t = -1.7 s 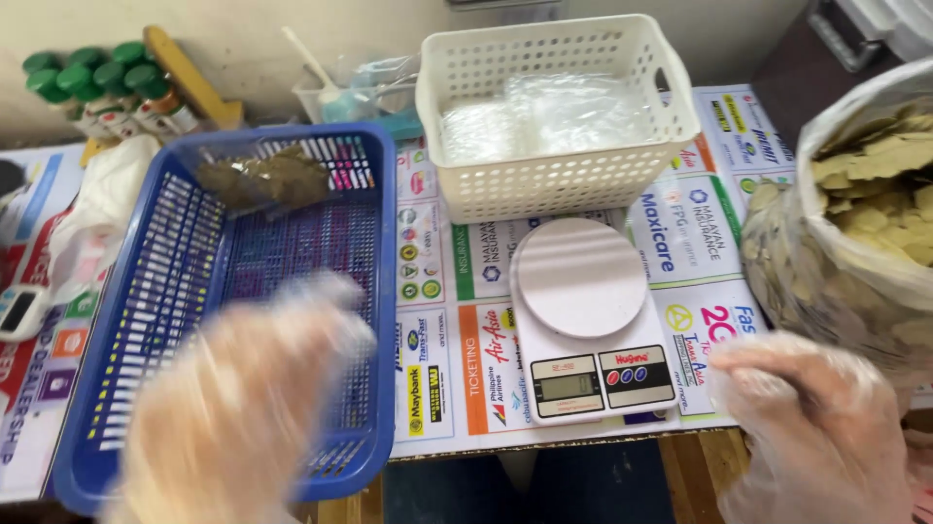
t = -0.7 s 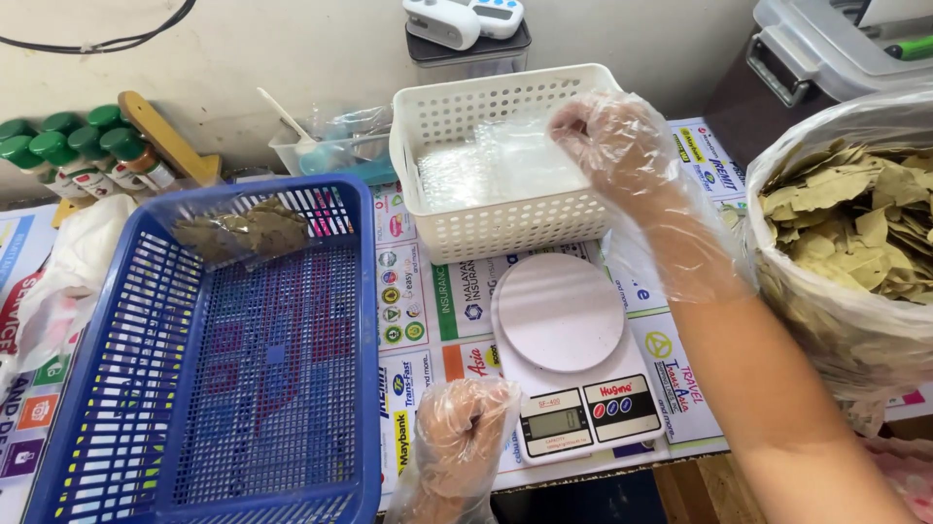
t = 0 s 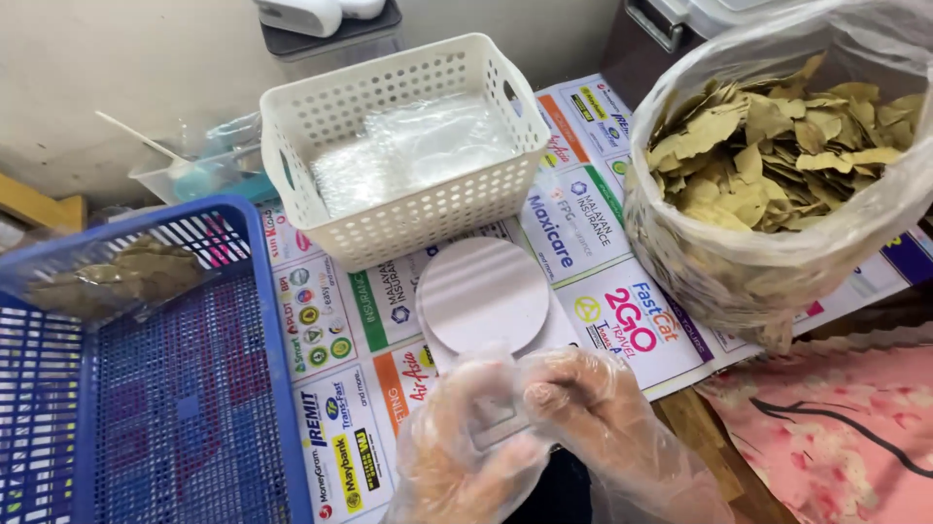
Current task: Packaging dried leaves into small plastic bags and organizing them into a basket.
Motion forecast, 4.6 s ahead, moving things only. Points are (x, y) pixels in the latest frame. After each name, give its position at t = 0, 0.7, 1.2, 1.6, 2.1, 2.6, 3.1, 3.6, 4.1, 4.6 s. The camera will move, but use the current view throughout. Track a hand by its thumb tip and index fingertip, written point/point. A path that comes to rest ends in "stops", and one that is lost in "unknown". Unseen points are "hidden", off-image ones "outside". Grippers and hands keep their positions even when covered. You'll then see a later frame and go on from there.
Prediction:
small clear plastic bag: (503, 400) (497, 418) (496, 433) (496, 434) (502, 433) (497, 434) (491, 438) (513, 406) (520, 415) (531, 385)
left hand: (513, 442)/(514, 373) (459, 394)/(476, 397) (452, 399)/(476, 393) (447, 401)/(468, 394) (455, 398)/(470, 392) (465, 405)/(474, 400) (462, 413)/(468, 414) (570, 500)/(500, 343) (552, 460)/(494, 331) (555, 452)/(502, 322)
right hand: (528, 389)/(532, 410) (565, 381)/(557, 340) (538, 386)/(533, 348) (535, 389)/(525, 351) (545, 386)/(537, 351) (531, 397)/(517, 363) (523, 418)/(514, 400) (543, 389)/(517, 401) (578, 459)/(532, 405) (854, 215)/(851, 168)

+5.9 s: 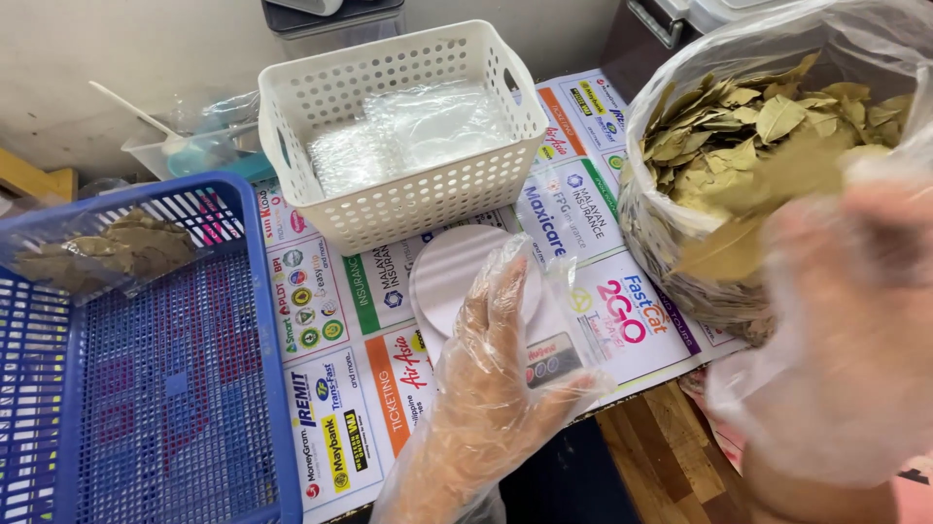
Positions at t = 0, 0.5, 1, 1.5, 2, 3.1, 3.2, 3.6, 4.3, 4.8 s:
small clear plastic bag: (551, 332) (540, 325) (534, 333) (532, 340) (537, 334) (525, 339) (524, 340) (526, 341) (526, 343) (523, 335)
dried bay leaf: (758, 211) (581, 298) (524, 344) (523, 350) (526, 345) hidden hidden hidden hidden hidden
dried bay leaf: hidden hidden hidden hidden (865, 46) (516, 349) stops
dried bay leaf: hidden hidden hidden hidden hidden hidden hidden hidden (852, 77) (713, 251)
left hand: (598, 374)/(519, 254) (589, 352)/(495, 267) (583, 366)/(488, 272) (586, 374)/(487, 277) (585, 362)/(488, 273) (582, 370)/(472, 278) (577, 369)/(468, 279) (576, 366)/(468, 280) (579, 372)/(466, 282) (578, 363)/(472, 279)
right hand: (824, 233)/(799, 196) (625, 302)/(631, 293) (787, 159)/(785, 150) (696, 149)/(683, 118) (817, 75)/(842, 32) (724, 194)/(701, 162) (807, 121)/(802, 77) (827, 87)/(832, 72) (843, 69)/(847, 55) (697, 294)/(725, 259)

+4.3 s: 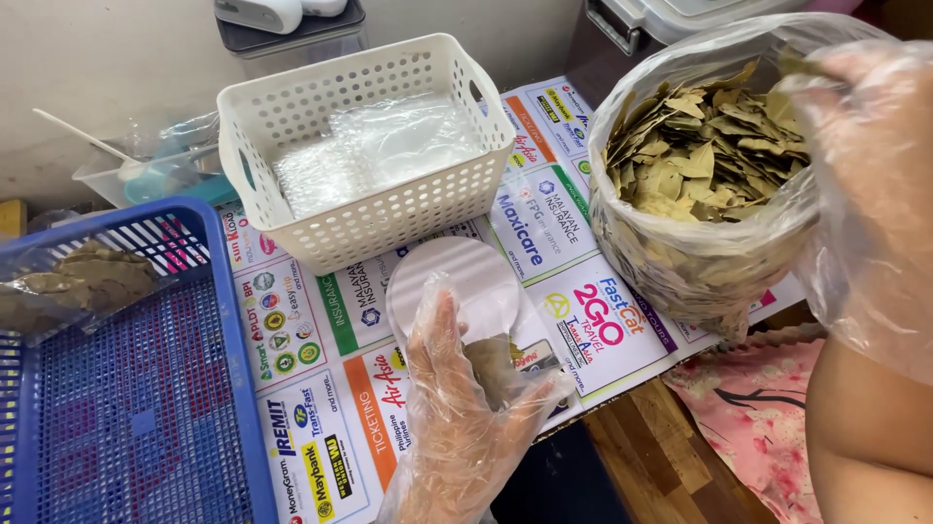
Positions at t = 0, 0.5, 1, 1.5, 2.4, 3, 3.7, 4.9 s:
small clear plastic bag: (504, 358) (501, 349) (491, 347) (481, 355) (539, 353) (505, 374) (500, 370) (577, 279)
dried bay leaf: (799, 80) (681, 255) (508, 330) (493, 371) hidden hidden hidden hidden
left hand: (560, 383)/(441, 299) (558, 374)/(447, 296) (538, 362)/(430, 303) (515, 356)/(416, 309) (455, 381)/(467, 377) (462, 375)/(500, 352) (510, 393)/(502, 405) (543, 299)/(550, 263)
right hand: (790, 73)/(792, 60) (669, 298)/(693, 263) (544, 323)/(535, 320) (535, 383)/(517, 342) (571, 342)/(572, 329) (540, 398)/(500, 357) (556, 372)/(538, 355) (782, 91)/(802, 64)

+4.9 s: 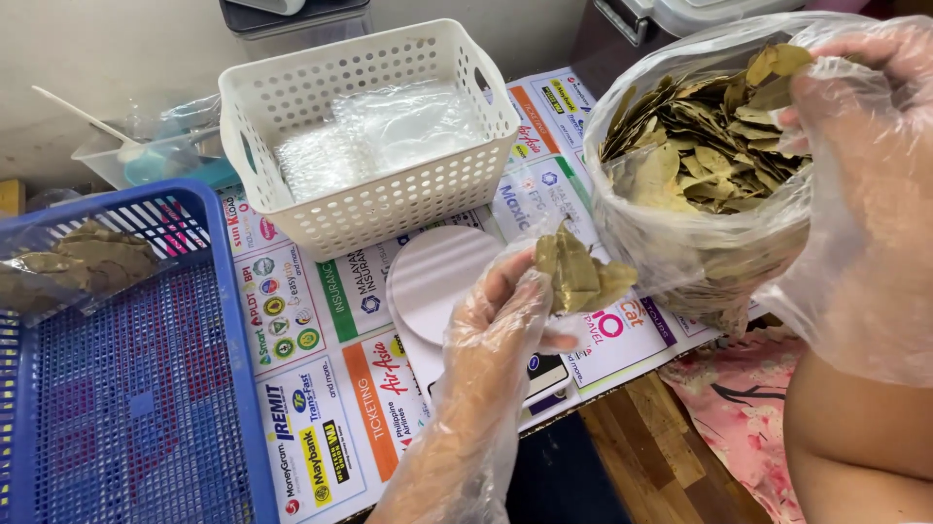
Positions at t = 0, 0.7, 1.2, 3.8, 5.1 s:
small clear plastic bag: (580, 265) (563, 267) (561, 277) (564, 299) (582, 307)
small bunch of dried bay leaves: (776, 76) (685, 191) (685, 224) (569, 306) hidden
dried bay leaf: hidden hidden hidden (830, 70) (585, 300)
left hand: (546, 284)/(553, 249) (521, 293)/(530, 256) (513, 303)/(525, 270) (523, 326)/(527, 295) (548, 340)/(564, 312)
right hand: (794, 79)/(815, 52) (709, 194)/(712, 163) (708, 209)/(711, 193) (825, 94)/(844, 72) (633, 287)/(621, 270)

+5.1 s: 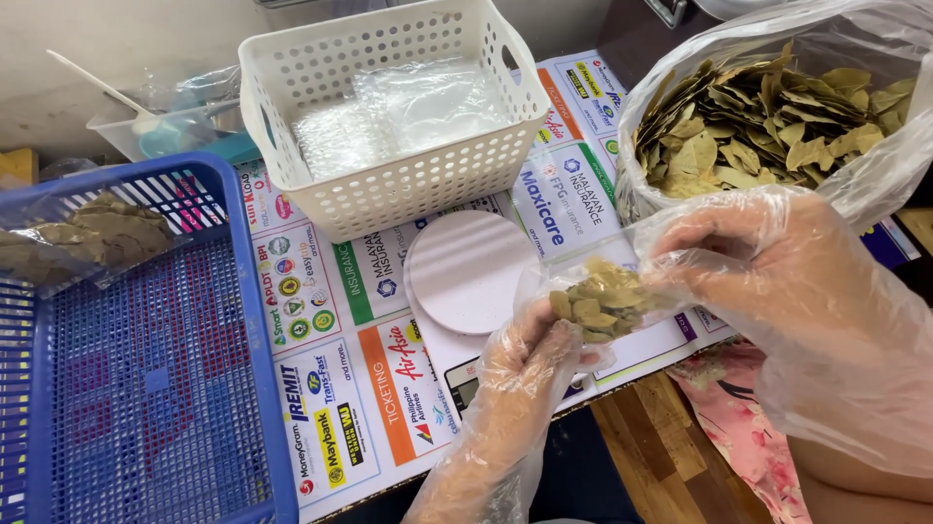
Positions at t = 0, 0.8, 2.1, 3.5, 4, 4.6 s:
small clear plastic bag: (609, 295) (583, 309) (548, 304) (543, 316) (582, 321) (533, 337)
dried bay leaf: hidden hidden (844, 89) (651, 283) (579, 302) hidden
left hand: (573, 328)/(589, 301) (585, 366)/(565, 309) (552, 339)/(547, 298) (529, 342)/(530, 318) (562, 359)/(547, 303) (549, 359)/(541, 300)
right hand: (664, 276)/(652, 259) (652, 347)/(614, 294) (867, 90)/(884, 82) (687, 289)/(675, 293) (633, 307)/(611, 278) (599, 371)/(571, 373)

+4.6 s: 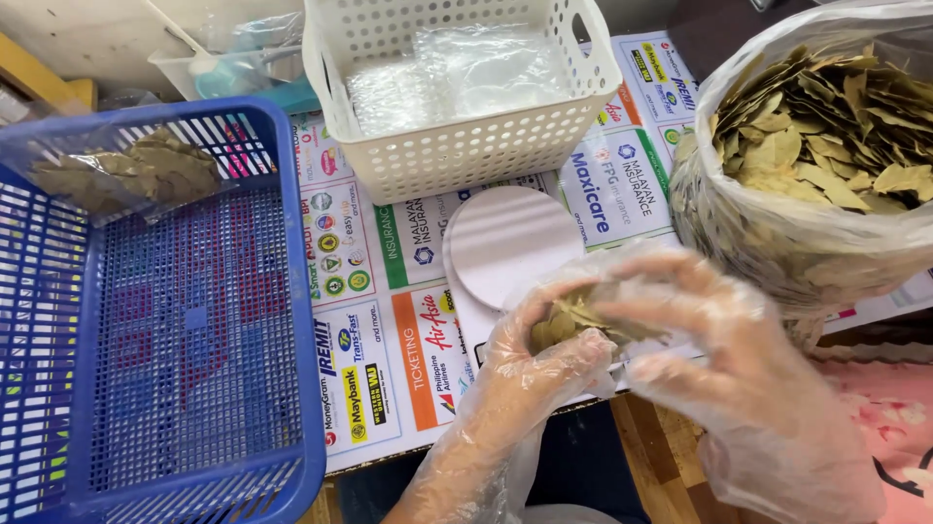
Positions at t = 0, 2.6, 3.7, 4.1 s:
small clear plastic bag: (586, 320) (628, 278) (588, 309) (577, 291)
broad dried bay leaf: hidden (894, 174) (588, 297) (583, 277)
left hand: (602, 344)/(597, 284) (589, 294)/(572, 259) (612, 355)/(620, 309) (545, 307)/(562, 308)
right hand: (655, 363)/(624, 361) (894, 192)/(930, 110) (637, 292)/(640, 291) (610, 293)/(608, 284)

